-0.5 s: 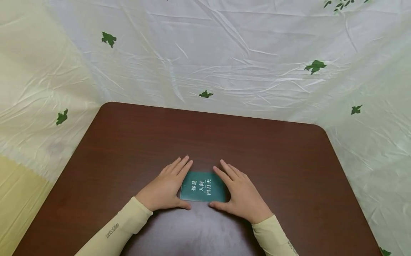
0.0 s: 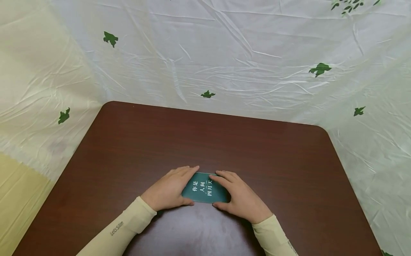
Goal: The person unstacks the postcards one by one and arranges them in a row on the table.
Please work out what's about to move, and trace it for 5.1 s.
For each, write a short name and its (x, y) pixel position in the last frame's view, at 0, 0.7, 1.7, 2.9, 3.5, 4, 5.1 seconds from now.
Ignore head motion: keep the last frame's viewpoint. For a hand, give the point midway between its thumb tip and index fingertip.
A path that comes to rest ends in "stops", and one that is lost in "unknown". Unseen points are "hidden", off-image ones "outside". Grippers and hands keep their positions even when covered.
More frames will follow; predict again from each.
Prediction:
green postcard with large white characters: (204, 188) (202, 185) (148, 145) (136, 143) stops
left hand: (204, 184) (203, 180) (150, 141) (141, 140) (143, 138) (196, 172) (201, 177)
right hand: (218, 188) (218, 187) (164, 147) (152, 144) (159, 140) (208, 165) (216, 182)

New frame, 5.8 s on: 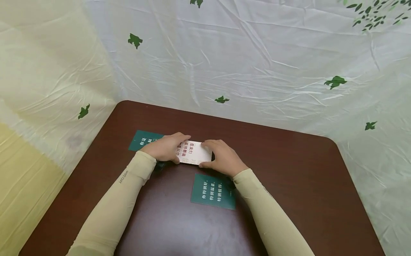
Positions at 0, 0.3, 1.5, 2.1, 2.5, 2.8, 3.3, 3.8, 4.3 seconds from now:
white postcard with red characters: (194, 153) (190, 151) (186, 149) stops
green postcard with three lines of text: (214, 192) (214, 192) (214, 192) (218, 191) (217, 190) (217, 190) (224, 172) (225, 156) (225, 155)
left hand: (193, 148) (188, 146) (199, 152) (211, 187) (211, 186) (212, 186) (218, 167) (222, 153) (221, 152)
right hand: (208, 155) (203, 152) (212, 155) (229, 190) (228, 190) (228, 190) (234, 172) (236, 157) (235, 158)

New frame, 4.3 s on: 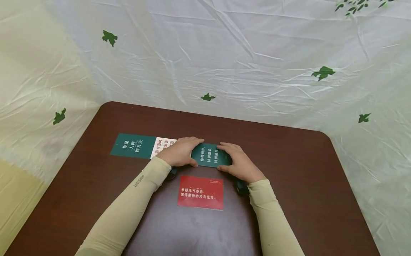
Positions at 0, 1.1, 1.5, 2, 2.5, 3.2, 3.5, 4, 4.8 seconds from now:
red postcard: (200, 193) (200, 193) (200, 193) (200, 193) (200, 193) (202, 192) (201, 192) (201, 191) (211, 183)
left hand: (209, 152) (208, 152) (208, 152) (208, 152) (209, 151) (201, 185) (201, 190) (203, 188) (214, 181)
right hand: (223, 157) (223, 156) (223, 156) (223, 157) (223, 156) (215, 189) (215, 194) (217, 192) (227, 183)

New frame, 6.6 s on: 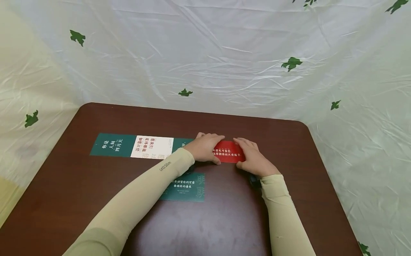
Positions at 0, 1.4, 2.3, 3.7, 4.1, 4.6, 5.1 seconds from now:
left hand: (230, 149) (184, 183) (182, 182) (182, 183) (183, 182) (185, 182) (186, 181)
right hand: (242, 150) (200, 186) stops

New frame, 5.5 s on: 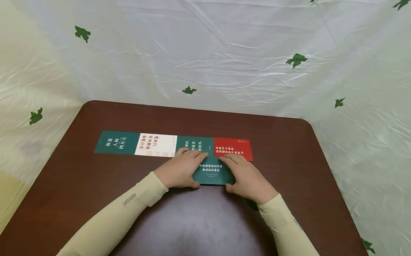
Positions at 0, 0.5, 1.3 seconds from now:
green postcard with two lines of text: (213, 170) (257, 152) (271, 152)
left hand: (211, 169) (256, 152) (271, 151)
right hand: (229, 170) (273, 152) (286, 152)

